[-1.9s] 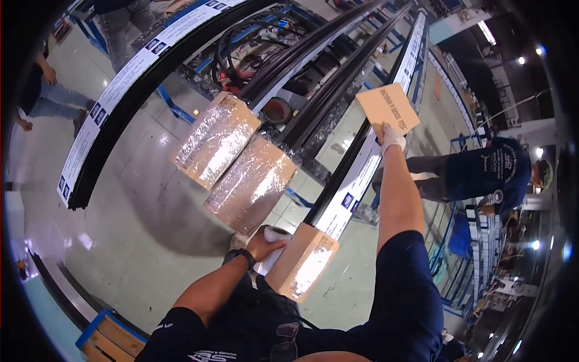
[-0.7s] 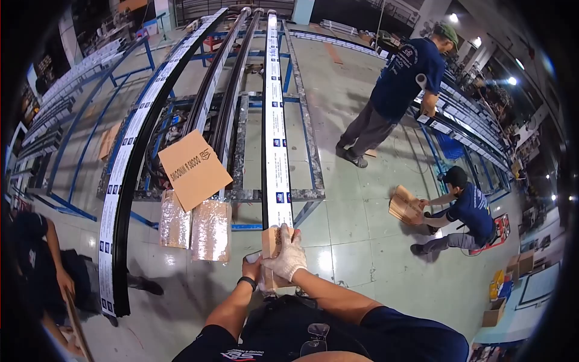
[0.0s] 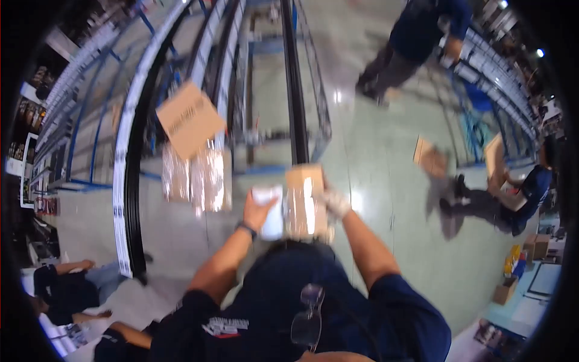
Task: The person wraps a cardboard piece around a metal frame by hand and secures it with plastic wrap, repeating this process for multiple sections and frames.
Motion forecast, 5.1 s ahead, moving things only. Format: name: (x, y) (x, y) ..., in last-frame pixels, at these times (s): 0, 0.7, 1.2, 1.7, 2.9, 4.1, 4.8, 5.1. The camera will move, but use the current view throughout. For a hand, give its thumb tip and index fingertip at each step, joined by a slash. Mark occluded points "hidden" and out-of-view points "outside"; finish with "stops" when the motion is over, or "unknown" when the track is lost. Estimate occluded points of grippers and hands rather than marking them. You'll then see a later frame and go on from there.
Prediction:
printed cardboard sheet: (190, 119) (190, 119) (190, 119) (190, 119) (190, 119) (273, 132) (301, 199) (287, 202)
roll of plastic wrap: (269, 211) (268, 212) (271, 205) (278, 207) (292, 206) (256, 211) (230, 214) (239, 212)
long black metal frame with white label tape: (295, 95) (291, 75) (294, 71) (292, 70) (281, 140) (290, 132) stops
left hand: (276, 198)/(262, 187) (279, 206)/(254, 188) (293, 214)/(249, 188) (300, 214)/(256, 189) (300, 209)/(273, 171) (263, 208)/(248, 188) (237, 211)/(220, 192) (247, 208)/(223, 189)
right hand: (311, 197)/(320, 170) (300, 202)/(316, 178) (298, 198)/(317, 180) (305, 193)/(318, 173) (303, 191)/(288, 198) (332, 81)/(330, 75) (339, 143)/(341, 133) (307, 148)/(313, 134)

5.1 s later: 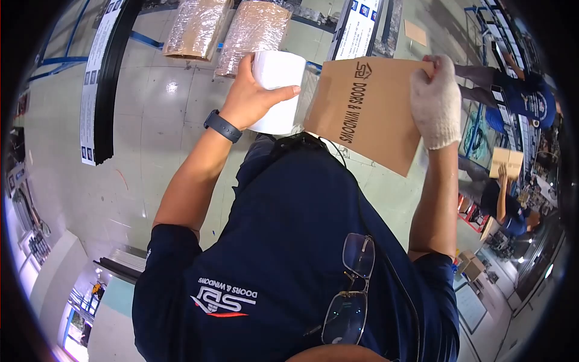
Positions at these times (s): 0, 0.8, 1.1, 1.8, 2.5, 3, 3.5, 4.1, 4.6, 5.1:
printed cardboard sheet: (369, 109) (342, 108) (390, 111) (341, 102) (323, 103) (309, 108) (319, 107) (343, 109) (341, 105) (381, 116)
roll of plastic wrap: (276, 92) (343, 110) (354, 119) (350, 119) (336, 118) (321, 118) (282, 109) (296, 113) (288, 105) (317, 111)
left hand: (296, 91)/(259, 58) (359, 119)/(332, 68) (366, 121)/(347, 76) (343, 125)/(358, 84) (310, 83)/(326, 93) (300, 88)/(312, 99) (291, 101)/(296, 103) (301, 106)/(306, 107) (287, 96)/(292, 104) (328, 92)/(320, 94)
right hand: (417, 67)/(426, 59) (370, 96)/(373, 93) (387, 130)/(405, 119) (352, 127)/(348, 118) (350, 113)/(342, 112) (313, 122)/(313, 116) (351, 105)/(335, 105) (360, 111)/(345, 104) (355, 107)/(342, 101) (361, 137)/(370, 113)

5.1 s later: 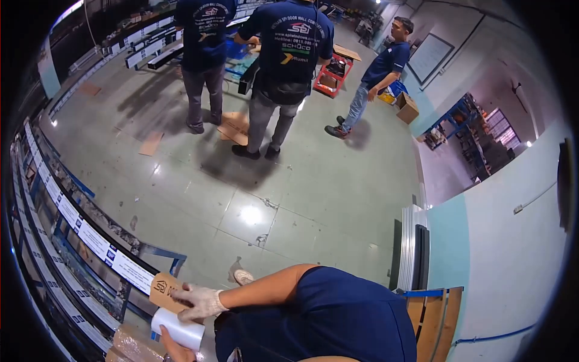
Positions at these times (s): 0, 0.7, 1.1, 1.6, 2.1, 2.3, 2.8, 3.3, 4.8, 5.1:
printed cardboard sheet: (170, 293) (175, 297) (181, 299) (191, 299) (182, 301) (182, 301) (182, 301) (182, 301) (182, 303) (193, 317)
roll of plastic wrap: (178, 329) (200, 276) (202, 278) (204, 280) (201, 277) (199, 270) (198, 269) (197, 273) (193, 294) (189, 300)
long black metal frame with white label tape: (81, 231) (81, 231) (81, 231) (141, 271) (125, 251) (125, 251) (125, 251) (125, 251) (125, 256) (132, 278)
left hand: (160, 326)/(168, 319) (177, 295)/(162, 283) (162, 310)/(174, 298) (175, 302)/(186, 294) (167, 307)/(148, 302) (197, 272)/(179, 254) (186, 266)/(183, 265) (179, 260)/(180, 263) (164, 301)/(168, 300) (163, 307)/(173, 300)
right hand: (185, 318)/(173, 293) (200, 275)/(194, 267) (197, 278)/(196, 266) (200, 278)/(201, 275) (200, 276)/(206, 266) (200, 276)/(206, 263) (201, 276)/(205, 266) (203, 275)/(207, 263) (195, 283)/(194, 289) (193, 298)/(194, 302)

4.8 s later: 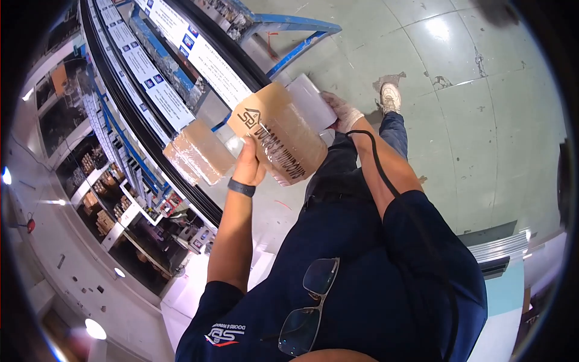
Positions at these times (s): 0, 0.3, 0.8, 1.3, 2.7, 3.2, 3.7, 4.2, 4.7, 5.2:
printed cardboard sheet: (277, 134) (289, 134) (311, 119) (282, 132) (269, 142) (308, 127) (281, 136) (277, 143) (277, 143) (294, 119)
roll of plastic wrap: (310, 104) (299, 112) (278, 126) (254, 144) (307, 97) (275, 118) (255, 132) (231, 151) (282, 118) (312, 94)
long black metal frame with white label tape: (206, 50) (225, 63) (231, 62) (186, 79) (201, 81) (199, 33) (198, 75) (198, 75) (198, 75) (189, 81)
left hand: (246, 133)/(259, 119) (257, 107)/(277, 101) (265, 117)/(282, 113) (236, 146)/(253, 126) (259, 130)/(220, 114) (270, 101)/(285, 94) (247, 131)/(246, 122) (207, 145)/(218, 131) (250, 127)/(250, 103) (254, 108)/(272, 100)
right hand: (322, 94)/(316, 96) (306, 107)/(306, 108) (306, 72)/(298, 80) (250, 88)/(261, 96) (304, 100)/(314, 74) (307, 86)/(311, 83) (282, 96)/(293, 99) (269, 126)/(280, 96) (263, 138)/(292, 81) (313, 90)/(320, 82)

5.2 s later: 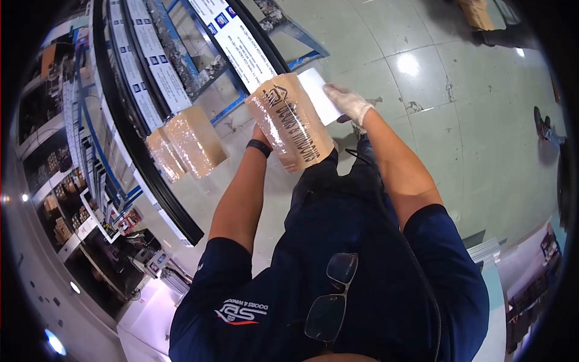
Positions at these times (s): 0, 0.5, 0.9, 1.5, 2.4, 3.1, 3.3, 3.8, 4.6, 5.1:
printed cardboard sheet: (289, 122) (300, 121) (289, 119) (289, 120) (294, 122) (294, 125) (288, 126) (296, 129) (298, 127) (299, 114)
roll of plastic wrap: (319, 95) (266, 129) (253, 127) (240, 130) (319, 85) (322, 85) (317, 87) (317, 90) (335, 77) (349, 68)
long black metal frame with white label tape: (237, 41) hidden hidden hidden hidden (247, 11) (253, 12) (232, 48) (121, 83) (92, 157)
left hand: (260, 102)/(276, 99) (251, 125)/(268, 117) (245, 118)/(261, 112) (223, 128)/(210, 115) (298, 117)/(281, 78) (304, 100)/(269, 68) (276, 100)/(251, 96) (249, 102)/(272, 99) (251, 99)/(264, 84) (270, 152)/(297, 138)
right hand: (324, 88)/(325, 86) (308, 97)/(308, 106) (299, 99)/(294, 111) (290, 112)/(297, 104) (316, 81)/(322, 68) (318, 90)/(321, 76) (312, 89)/(319, 79) (305, 89)/(308, 89) (303, 100)/(301, 98) (347, 99)/(337, 86)

